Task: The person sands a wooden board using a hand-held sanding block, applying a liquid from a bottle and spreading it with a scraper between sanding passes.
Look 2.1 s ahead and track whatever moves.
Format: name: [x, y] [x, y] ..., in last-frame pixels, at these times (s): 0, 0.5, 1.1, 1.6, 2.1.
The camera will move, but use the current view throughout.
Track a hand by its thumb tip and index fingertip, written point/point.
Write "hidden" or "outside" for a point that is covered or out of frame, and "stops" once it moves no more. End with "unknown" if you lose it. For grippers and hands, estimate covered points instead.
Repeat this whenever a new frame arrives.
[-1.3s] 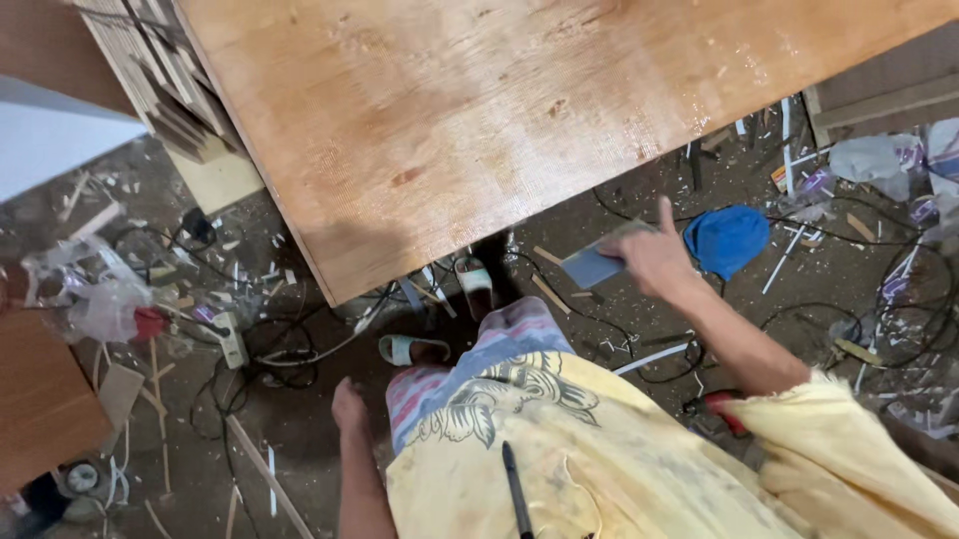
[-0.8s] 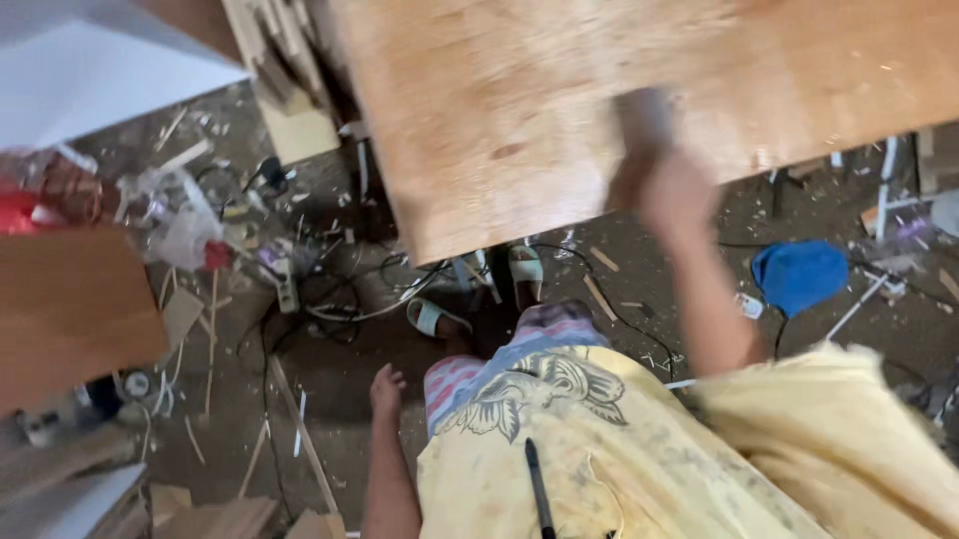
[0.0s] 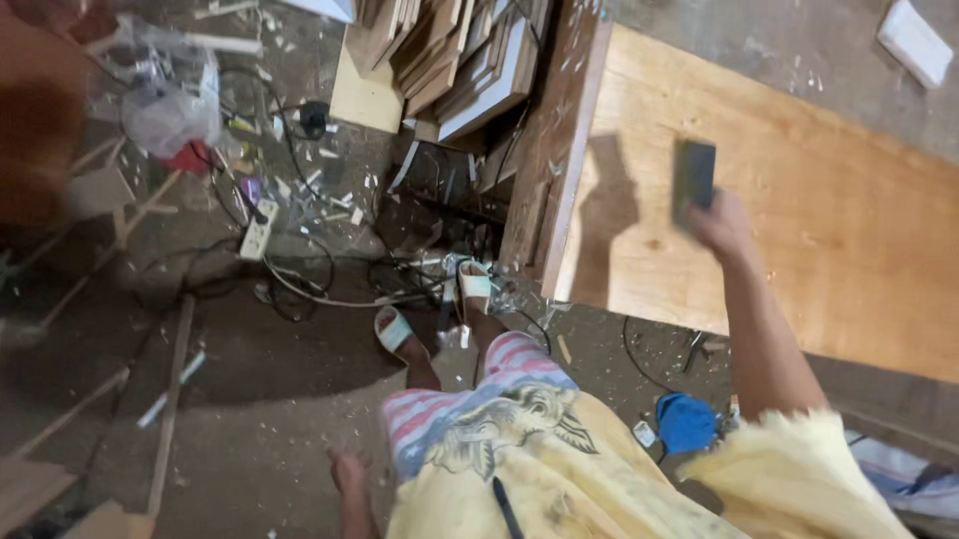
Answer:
flat blue-grey metal scraper: [692, 183] [530, 305] [590, 230] [575, 238] [582, 198]
left hand: [326, 437]/[351, 431] [368, 402]/[383, 401] [403, 418]/[408, 415] [417, 458]/[434, 453] [412, 448]/[422, 443]
right hand: [686, 207]/[685, 198] [569, 328]/[538, 304] [621, 211]/[584, 231] [599, 207]/[584, 236] [611, 185]/[577, 199]

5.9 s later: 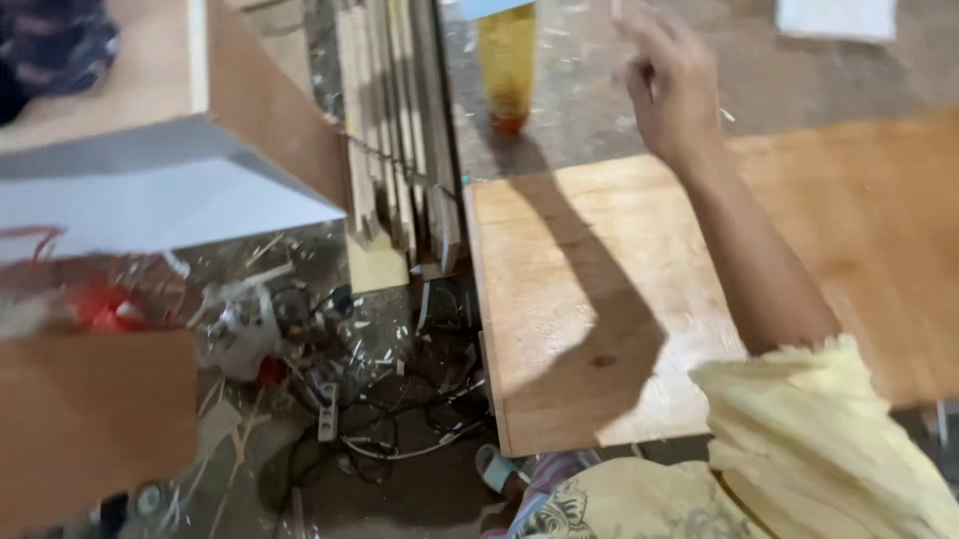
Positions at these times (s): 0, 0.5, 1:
right hand: [646, 86]/[621, 46] outside/[746, 528] outside

